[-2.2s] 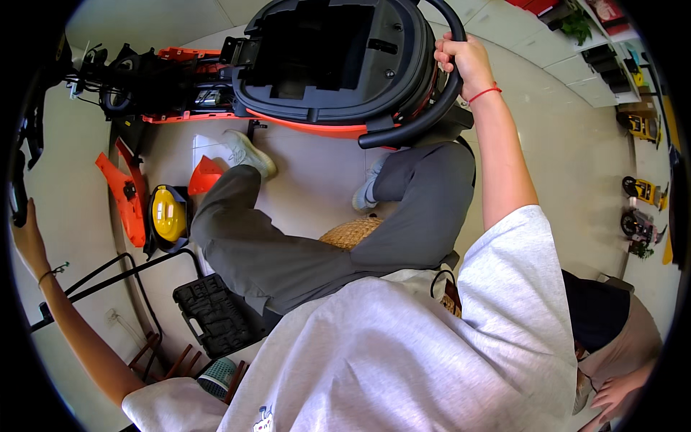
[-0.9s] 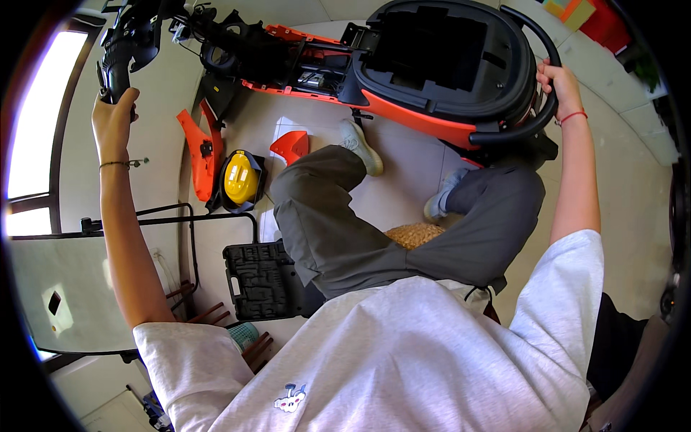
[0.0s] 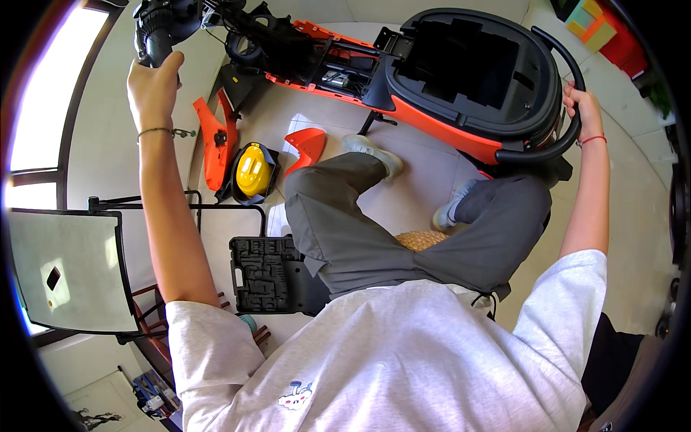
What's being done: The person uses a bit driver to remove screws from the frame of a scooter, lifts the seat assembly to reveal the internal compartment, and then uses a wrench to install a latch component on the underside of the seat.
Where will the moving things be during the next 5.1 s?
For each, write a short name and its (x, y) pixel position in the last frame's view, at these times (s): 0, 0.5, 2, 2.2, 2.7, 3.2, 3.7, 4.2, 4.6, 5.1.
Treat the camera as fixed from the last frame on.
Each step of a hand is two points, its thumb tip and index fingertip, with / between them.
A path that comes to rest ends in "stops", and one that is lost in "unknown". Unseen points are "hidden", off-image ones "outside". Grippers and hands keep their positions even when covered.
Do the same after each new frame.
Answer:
orange and black scooter: (405, 78) (411, 78) (446, 87) stops
black scooter seat with white underside: hidden hidden (517, 243) (516, 248) (504, 250) (552, 249) (585, 249) (559, 260) (543, 271) (538, 271)
black bit driver: hidden hidden (297, 165) (307, 162) (314, 184) (337, 205) (404, 212) (332, 220) (340, 207) (363, 103)
silver combination wrench: hidden hidden (506, 227) (507, 222) (514, 217) (561, 212) (605, 198) (573, 216) (544, 248) (523, 261)
black seat latch: hidden hidden (523, 225) (523, 232) (514, 235) (565, 230) (600, 223) (575, 230) (559, 244) (552, 246)
left hand: (179, 56)/(167, 64) (183, 63)/(170, 75) (305, 157)/(311, 161) (317, 153)/(323, 157) (323, 175)/(329, 178) (343, 194)/(350, 199) (409, 225)/(412, 217) (332, 215)/(335, 211) (341, 203)/(339, 202) (364, 110)/(362, 108)
right hand: (568, 91)/(568, 82) (573, 91)/(570, 87) (517, 277)/(518, 274) (513, 285)/(514, 282) (497, 282)/(496, 286) (546, 289)/(547, 288) (578, 297)/(574, 291) (554, 311)/(549, 304) (544, 324)/(545, 314) (540, 321)/(543, 312)

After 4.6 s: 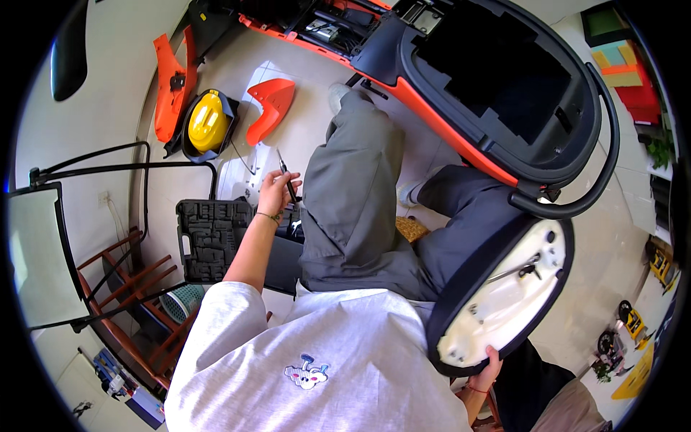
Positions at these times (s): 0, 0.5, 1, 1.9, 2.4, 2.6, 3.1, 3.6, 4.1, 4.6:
black scooter seat with white underside: (504, 292) (498, 290) (500, 311) (497, 292) (483, 289) (476, 285) (442, 281) (411, 244) (420, 242) (420, 242)
black bit driver: (287, 178) (332, 58) (337, 34) hidden hidden hidden hidden hidden hidden hidden
silver combination wrench: (512, 271) (485, 278) (484, 279) (482, 279) (447, 282) (428, 286) (395, 295) (388, 289) (405, 301) (510, 266)
black seat latch: (529, 269) (520, 268) (524, 284) (519, 268) (500, 260) (485, 258) (440, 254) (378, 248) (401, 260) (407, 261)
left hand: (288, 175)/(288, 173) (332, 67)/(331, 63) (337, 39)/(335, 35) (358, 100)/(359, 88) (452, 276)/(464, 239) (428, 284)/(438, 247) (372, 302)/(373, 273) (353, 321)/(339, 292) (350, 272)/(363, 258) (384, 265)/(407, 251)
right hand: (492, 348)/(496, 335) (489, 345)/(494, 332) (487, 351)/(489, 341) (492, 346)/(496, 338) (491, 345)/(501, 332) (495, 345)/(506, 328) (508, 321)/(516, 298) (505, 255)/(514, 221) (431, 309)/(431, 305) (491, 288)/(492, 281)

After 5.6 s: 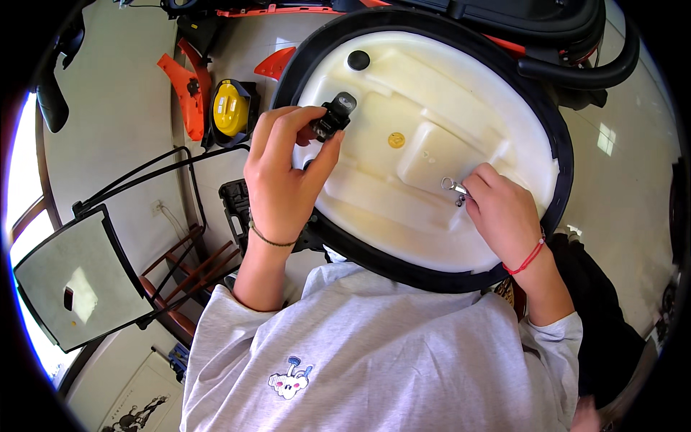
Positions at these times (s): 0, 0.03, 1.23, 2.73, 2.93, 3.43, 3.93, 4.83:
silver combination wrench: (466, 192) (467, 192) (420, 120) (392, 93) (400, 92) (409, 92) (413, 92) (412, 98)
black seat latch: (333, 118) (333, 119) (344, 122) (352, 116) (352, 115) (353, 115) (345, 115) (345, 116)
small metal nut: hidden hidden (403, 132) (372, 98) (379, 97) (388, 98) (392, 98) (392, 105)
left hand: (335, 138)/(321, 115) (336, 136)/(322, 114) (349, 134)/(337, 112) (360, 125)/(330, 111) (361, 125)/(328, 112) (364, 122)/(325, 114) (362, 119)/(316, 113) (362, 122)/(321, 112)
right hand: (477, 201)/(475, 193) (477, 201)/(474, 193) (407, 143)/(402, 131) (377, 108)/(378, 94) (385, 107)/(385, 95) (394, 107)/(391, 94) (397, 107)/(395, 97) (397, 112)/(395, 103)

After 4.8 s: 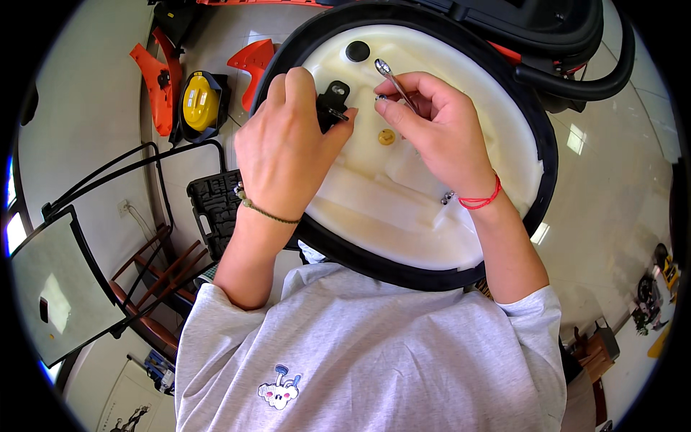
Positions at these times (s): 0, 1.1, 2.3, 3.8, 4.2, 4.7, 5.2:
silver combination wrench: (403, 93) (372, 91) (367, 94) (365, 91) (370, 93) (385, 109) (387, 102)
small metal nut: (381, 98) (350, 89) hidden hidden hidden (344, 90) (341, 87)
left hand: (347, 115)/(306, 103) (334, 113)/(291, 50) unknown
right hand: (388, 106)/(384, 97) (356, 99)/(357, 83) (357, 100)/(353, 85) (355, 100)/(358, 88) (360, 101)/(361, 87) (367, 116)/(360, 91) (370, 105)/(360, 92)

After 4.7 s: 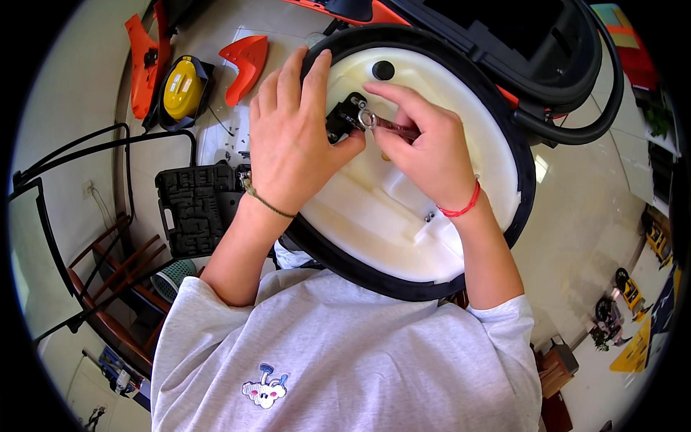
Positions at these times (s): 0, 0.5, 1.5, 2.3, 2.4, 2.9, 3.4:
silver combination wrench: (396, 129) (400, 122) (378, 118) (358, 112) (359, 115) (437, 75) (448, 100)
left hand: (346, 129)/(330, 54) (348, 127)/(332, 54) (346, 125)/(335, 56) (342, 128)/(332, 59) (344, 129)/(334, 60) (348, 127)/(339, 62) (349, 125)/(343, 61)
right hand: (378, 132)/(375, 108) (384, 123)/(375, 109) (370, 114)/(371, 103) (359, 113)/(366, 105) (364, 116)/(365, 106) (414, 91)/(406, 97) (482, 98)/(463, 98)

